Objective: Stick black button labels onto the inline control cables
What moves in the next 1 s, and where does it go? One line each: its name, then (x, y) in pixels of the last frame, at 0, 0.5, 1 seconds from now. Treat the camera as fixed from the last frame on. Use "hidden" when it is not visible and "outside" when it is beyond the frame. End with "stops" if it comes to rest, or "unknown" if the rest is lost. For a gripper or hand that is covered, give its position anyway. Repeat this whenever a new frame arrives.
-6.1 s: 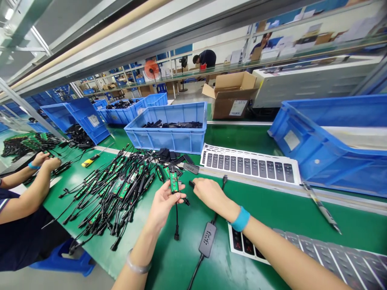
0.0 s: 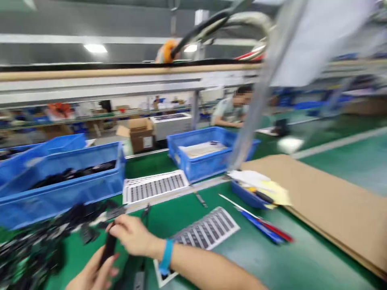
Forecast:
black inline control cable with green circuit board: (108, 250) (101, 271) outside
black plastic controller cover: (109, 246) (103, 268) outside

